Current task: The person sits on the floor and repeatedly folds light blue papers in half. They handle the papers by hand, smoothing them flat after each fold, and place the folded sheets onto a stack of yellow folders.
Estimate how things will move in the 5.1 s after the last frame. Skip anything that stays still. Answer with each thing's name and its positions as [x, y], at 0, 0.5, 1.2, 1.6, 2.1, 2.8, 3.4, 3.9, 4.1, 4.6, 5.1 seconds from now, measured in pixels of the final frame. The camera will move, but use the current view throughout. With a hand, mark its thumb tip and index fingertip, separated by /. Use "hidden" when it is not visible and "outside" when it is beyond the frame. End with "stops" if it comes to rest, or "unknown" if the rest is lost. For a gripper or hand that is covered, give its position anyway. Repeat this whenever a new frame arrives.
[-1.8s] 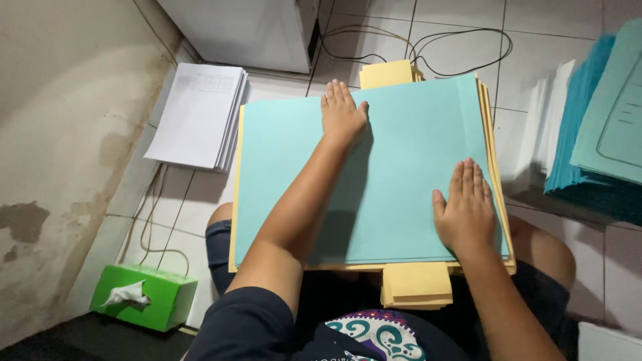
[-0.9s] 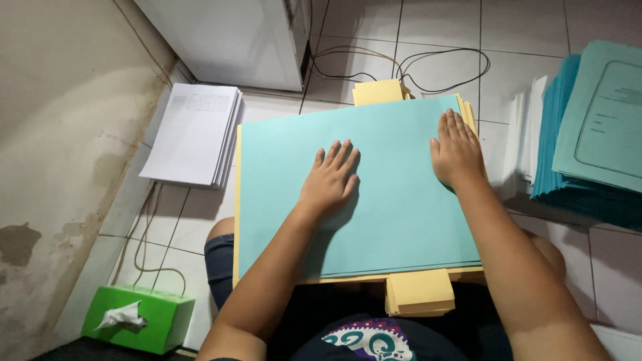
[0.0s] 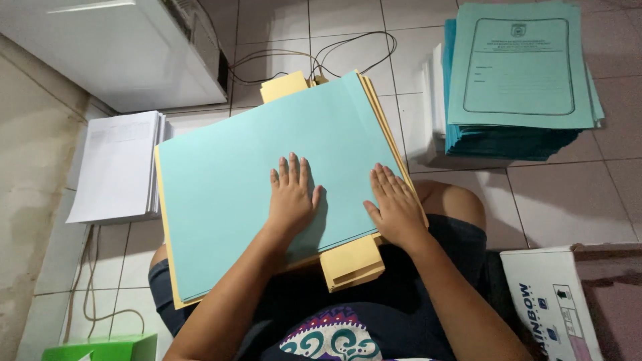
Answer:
light blue printed paper folder: [519, 66] [519, 66] [510, 78] [512, 80] [525, 79] [347, 142] [350, 150] stops
left hand: [320, 188]/[304, 162] [448, 121]/[457, 106] [446, 121]/[455, 105] [465, 110]/[468, 99] [469, 92]/[472, 94] [263, 202]/[265, 181] [280, 206]/[269, 183] [282, 206]/[270, 178] [283, 207]/[269, 179] [287, 206]/[272, 179] [289, 206]/[272, 178]
right hand: [364, 203]/[372, 174] [488, 136]/[499, 115] [485, 149]/[507, 118] [486, 146]/[506, 118] [525, 144]/[553, 127] [385, 197]/[392, 171] [372, 198]/[378, 170] [377, 195]/[384, 169] [377, 196]/[385, 170] [383, 189]/[382, 171] [381, 186]/[380, 169]

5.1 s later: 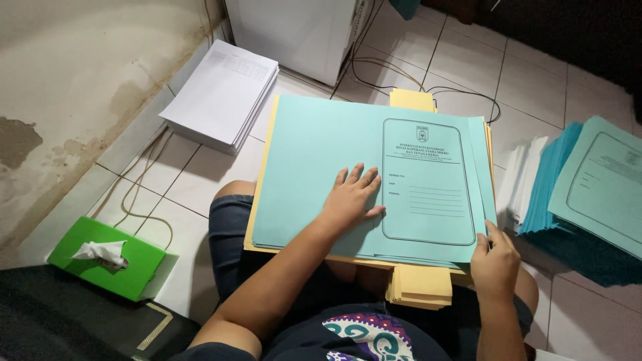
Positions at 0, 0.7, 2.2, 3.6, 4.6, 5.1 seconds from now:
light blue printed paper folder: [427, 186] [438, 180] [379, 187] [372, 180] stops
left hand: [383, 209]/[379, 177] [373, 202]/[381, 177] [365, 137]/[360, 122] [386, 145]/[385, 128] [382, 142]/[382, 122] [409, 210]/[400, 176]
right hand: [482, 236]/[488, 221] [442, 202]/[428, 195] [363, 137]/[368, 114] [457, 180]/[471, 161] [449, 139]/[462, 125] [453, 204]/[466, 184]

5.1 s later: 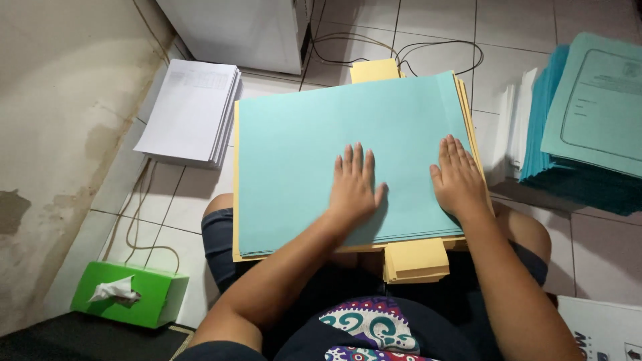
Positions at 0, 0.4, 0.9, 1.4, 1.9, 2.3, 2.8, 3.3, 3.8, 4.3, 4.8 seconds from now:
light blue printed paper folder: [600, 105] [600, 105] [600, 105] [600, 105] [600, 105] [603, 127] [600, 135] [589, 128] [473, 142] [407, 138] [411, 151]
left hand: [384, 185]/[370, 153] [383, 149]/[346, 123] [386, 100]/[350, 78] [444, 212]/[441, 176] [534, 152]/[546, 142] [532, 147]/[549, 141] [564, 132]/[558, 134] [571, 117]/[558, 128] [430, 294]/[427, 267] [367, 288]/[350, 284] [357, 204]/[347, 165]
right hand: [432, 167]/[443, 144] [434, 167]/[444, 143] [434, 168]/[443, 145] [444, 184]/[450, 159] [573, 182]/[599, 166] [567, 176]/[622, 153] [572, 175]/[628, 151] [597, 178]/[641, 175] [535, 196]/[542, 170] [452, 175]/[457, 152] [446, 183]/[457, 160]

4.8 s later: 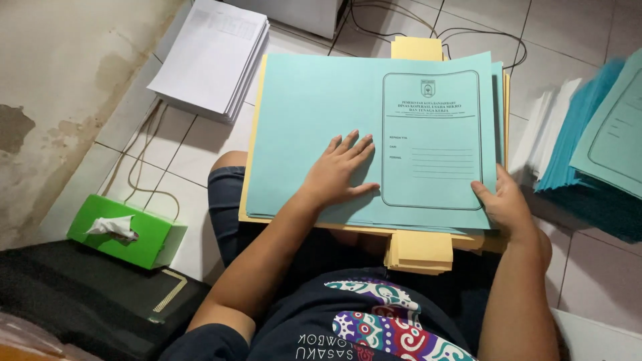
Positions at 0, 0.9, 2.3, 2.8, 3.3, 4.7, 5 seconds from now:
light blue printed paper folder: [434, 142] [432, 146] [380, 142] [377, 144] [372, 142] [380, 144] [380, 144]
left hand: [377, 188]/[373, 145] [375, 193]/[374, 147] [319, 125]/[320, 97] [388, 116]/[392, 93] [389, 116]/[392, 94] [424, 135]/[395, 87] [402, 111]/[384, 83]
right hand: [473, 182]/[488, 160] [483, 181]/[494, 157] [357, 187]/[361, 157] [373, 177]/[382, 152] [472, 181]/[490, 163] [454, 94]/[471, 73] [458, 102]/[476, 83]

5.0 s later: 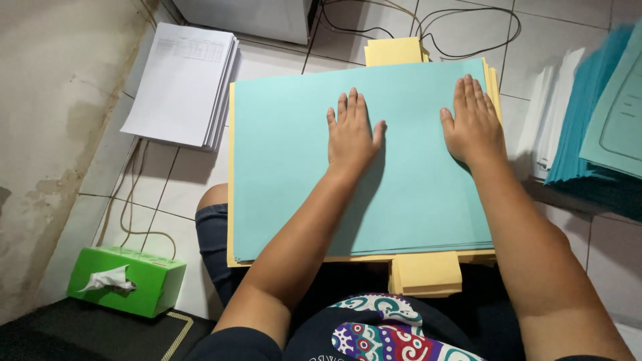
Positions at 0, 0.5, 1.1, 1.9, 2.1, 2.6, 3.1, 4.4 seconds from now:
light blue printed paper folder: [618, 110] [618, 110] [618, 110] [618, 110] [618, 110] [618, 110] [618, 110] outside
left hand: [383, 125]/[359, 98] [392, 194]/[381, 161] [376, 115]/[361, 90] [372, 131]/[366, 104] [382, 207]/[390, 178] [367, 120]/[362, 94] [368, 109]/[359, 83] [560, 163]/[569, 155]
right hand: [442, 110]/[460, 84] [447, 172]/[467, 145] [447, 143]/[466, 118] [457, 173]/[475, 145] [456, 170]/[474, 144] [455, 173]/[474, 144] [387, 100]/[405, 72] [611, 202]/outside

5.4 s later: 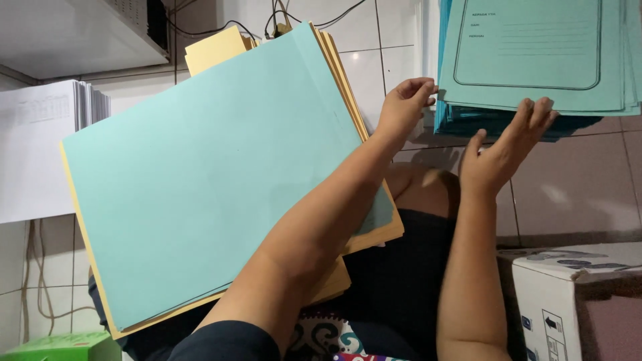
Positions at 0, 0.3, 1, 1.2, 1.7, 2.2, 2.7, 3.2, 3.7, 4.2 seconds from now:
light blue printed paper folder: [530, 42] [533, 41] [533, 46] [535, 47] [536, 49] [484, 59] [216, 153] [191, 201] [190, 206] [198, 202]
left hand: [432, 84]/[434, 82] [437, 93]/[442, 88] [432, 92]/[443, 85] [452, 90]/[454, 82] [458, 86]/[450, 79] [457, 132]/[448, 139] [139, 261]/[155, 241] [213, 248]/[195, 204] [220, 250]/[193, 202] [222, 251]/[204, 203]
right hand: [489, 128]/[527, 101] [490, 128]/[528, 102] [494, 131]/[530, 103] [494, 127]/[528, 103] [488, 129]/[531, 104] [527, 168]/[512, 151] [341, 194]/[358, 154] [332, 205]/[337, 170] [331, 207]/[335, 172] [337, 204]/[345, 174]

